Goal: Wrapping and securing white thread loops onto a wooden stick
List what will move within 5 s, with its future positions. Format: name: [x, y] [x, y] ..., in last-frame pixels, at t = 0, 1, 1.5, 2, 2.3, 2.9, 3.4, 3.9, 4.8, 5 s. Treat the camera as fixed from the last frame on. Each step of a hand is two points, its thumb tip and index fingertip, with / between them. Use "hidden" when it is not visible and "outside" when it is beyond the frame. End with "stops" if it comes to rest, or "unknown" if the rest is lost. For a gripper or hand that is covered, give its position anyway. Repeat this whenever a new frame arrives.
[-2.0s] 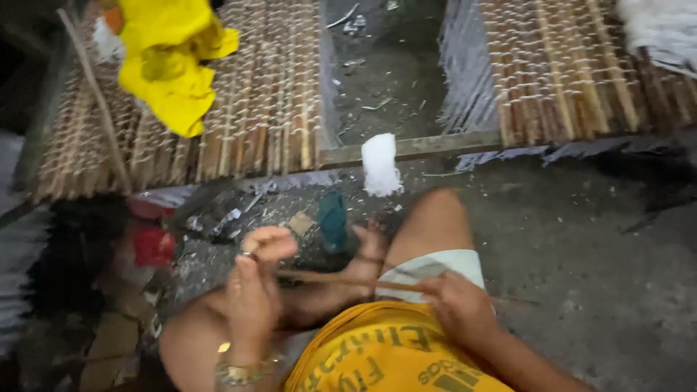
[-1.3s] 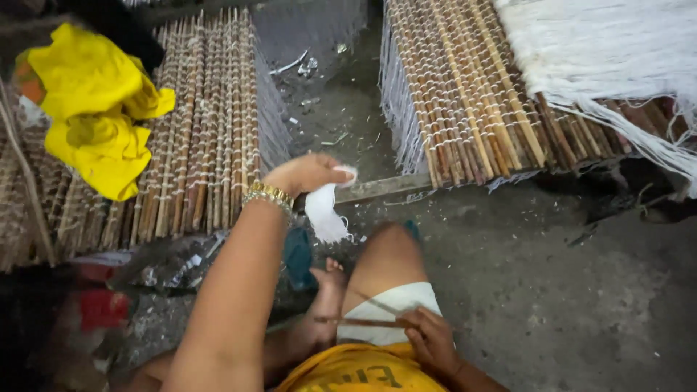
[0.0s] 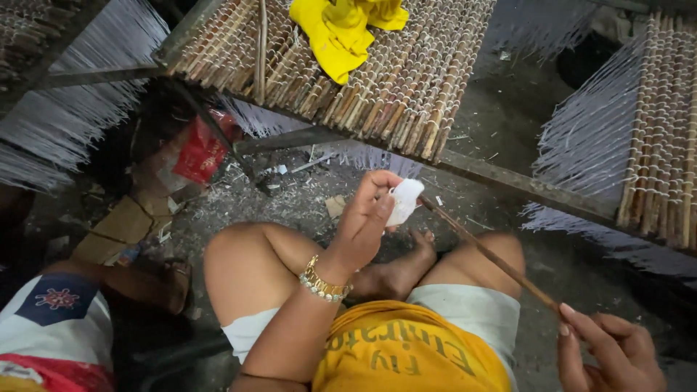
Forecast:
long wooden stick: [534, 290] [487, 276] [369, 219] [402, 237] [462, 240] [402, 213] [391, 205] [406, 207] [410, 209] [413, 208]
bundle of white thread loops: [403, 201] [406, 240] [342, 220] [494, 298] [440, 258] [449, 254] [447, 250] [467, 257] [473, 257] [466, 257]
left hand: [391, 200]/[400, 182] [398, 221]/[400, 209] [376, 217]/[397, 223] [285, 192]/[311, 185] [413, 244]/[420, 222] [437, 245]/[436, 246] [386, 218]/[399, 225] [464, 260]/[465, 262] [462, 261]/[471, 254] [433, 236]/[449, 234]
right hand: [569, 337]/[572, 317] [516, 306]/[507, 288] [512, 316]/[502, 294] [532, 298]/[556, 302] [473, 259]/[474, 240] [481, 242]/[479, 228] [468, 242]/[481, 238] [485, 259]/[492, 251] [494, 252]/[492, 242] [487, 256]/[497, 244]

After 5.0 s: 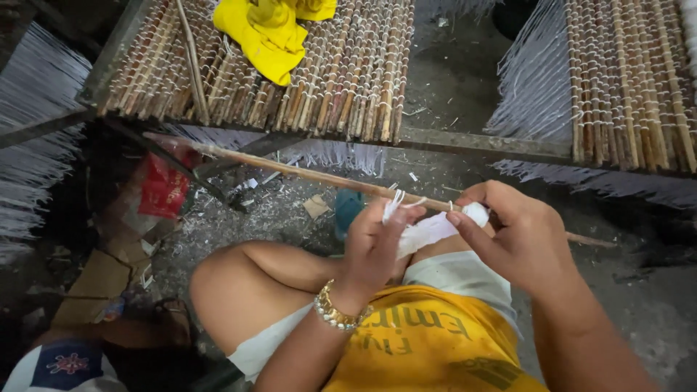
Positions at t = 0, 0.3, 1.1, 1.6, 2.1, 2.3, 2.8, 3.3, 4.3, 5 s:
long wooden stick: [378, 191] [395, 197] [400, 187] [397, 186] [439, 186] [447, 176] [467, 148] [485, 122] [389, 184] [385, 185]
bundle of white thread loops: [438, 226] [440, 224] [451, 230] [447, 230] [489, 230] [488, 222] [510, 209] [530, 197] [452, 213] [454, 221]
left hand: [402, 213]/[418, 209] [397, 219]/[403, 212] [396, 211]/[391, 209] [358, 188]/[363, 208] [298, 184]/[303, 194] [292, 183]/[299, 189] [295, 173]/[309, 192] [387, 200]/[393, 201] [446, 223]/[444, 201] [442, 215]/[445, 208]
right hand: [457, 222]/[464, 208] [462, 219]/[465, 206] [475, 211]/[487, 205] [463, 214]/[473, 207] [512, 210]/[519, 206] [520, 207]/[531, 195] unknown

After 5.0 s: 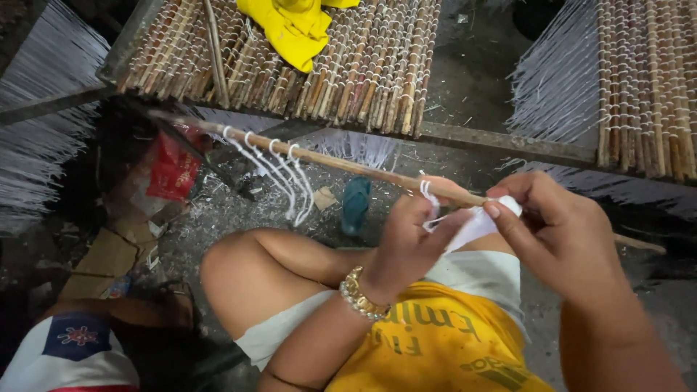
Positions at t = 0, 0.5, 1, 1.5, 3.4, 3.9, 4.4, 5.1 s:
long wooden stick: [405, 182] [414, 182] [421, 180] [430, 181] [485, 105] [470, 154] [472, 161] [419, 190]
bundle of white thread loops: [477, 223] [473, 226] [470, 228] [475, 223] [529, 186] [500, 231] [500, 226] [466, 229]
left hand: [466, 216]/[468, 209] [442, 207]/[448, 209] [437, 206]/[439, 188] [402, 193]/[416, 206] [369, 187]/[374, 178] [410, 175]/[426, 136] [338, 157]/[341, 117] [430, 205]/[442, 197]
right hand: [495, 212]/[498, 203] [497, 211]/[502, 202] [510, 211]/[505, 195] [505, 213]/[506, 200] [603, 141]/[598, 143] [551, 190]/[566, 180] [551, 199]/[563, 188] [501, 230]/[495, 211]

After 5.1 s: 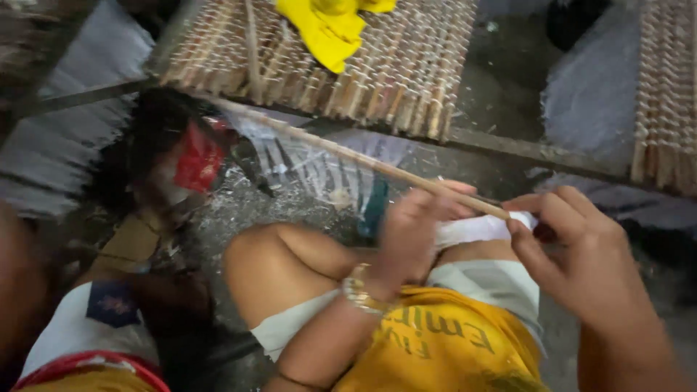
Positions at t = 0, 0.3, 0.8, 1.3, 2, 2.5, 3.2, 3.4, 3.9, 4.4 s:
long wooden stick: [436, 188] [387, 165] [398, 173] [395, 173] [391, 182] [391, 179] [396, 177] [395, 185] [416, 183] [412, 182]
bundle of white thread loops: [482, 229] [494, 229] [486, 230] [496, 235] [488, 233] [492, 232] [496, 228] [502, 224] [487, 232] [480, 237]
left hand: [447, 203]/[459, 196] [486, 237]/[495, 216] [443, 205]/[445, 186] [475, 232]/[468, 225] [468, 221]/[478, 220] [493, 252]/[480, 234] [474, 238]/[478, 225] [490, 238]/[493, 231] [411, 199]/[417, 200] [403, 194]/[418, 173]
right hand: [518, 231]/[512, 212] [528, 225]/[513, 206] [528, 227]/[515, 213] [518, 224]/[517, 221] [519, 228]/[511, 218] [529, 218]/[513, 217] [513, 224]/[516, 219] [489, 231]/[506, 216] [517, 223]/[529, 216] [517, 229]/[526, 219]

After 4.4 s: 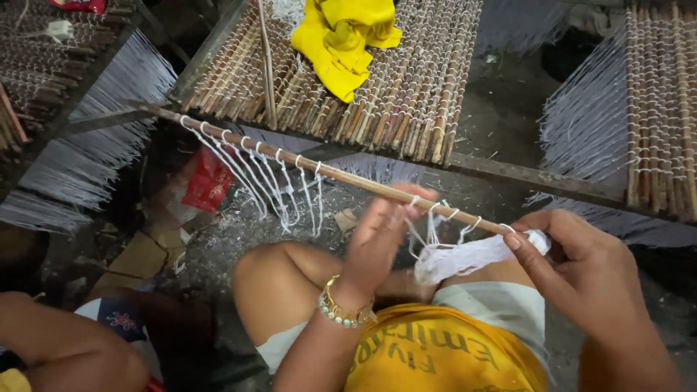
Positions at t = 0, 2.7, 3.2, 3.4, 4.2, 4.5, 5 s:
long wooden stick: [414, 200] [428, 183] [399, 202] [389, 201] [404, 193] [406, 191] [402, 184]
bundle of white thread loops: [479, 254] [493, 253] [474, 262] [485, 255] [492, 251] [485, 255] [493, 248]
left hand: [404, 212]/[419, 192] [441, 215]/[449, 210] [428, 229]/[448, 232] [478, 259]/[478, 249] [462, 258]/[467, 249] [435, 245]/[433, 232] [442, 248]/[450, 244]
right hand: [515, 246]/[523, 236] [537, 244]/[536, 223] [510, 249]/[504, 235] [512, 245]/[495, 236] [503, 254]/[507, 234] [507, 247]/[508, 223] [503, 237]/[508, 231]

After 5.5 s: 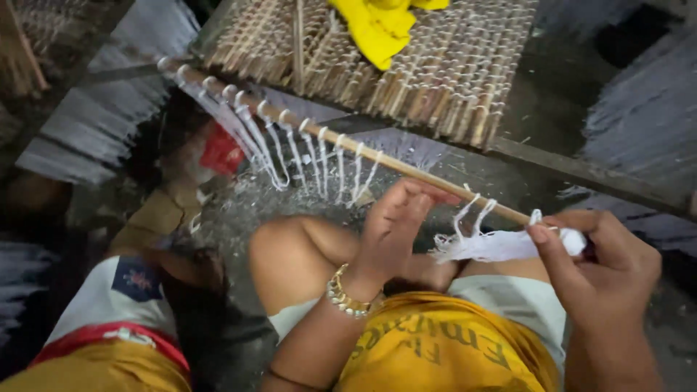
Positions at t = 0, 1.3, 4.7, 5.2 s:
left hand: [435, 211]/[446, 195] [463, 229]/[467, 220] unknown
right hand: [540, 234]/[551, 229] [549, 240]/[537, 218] unknown

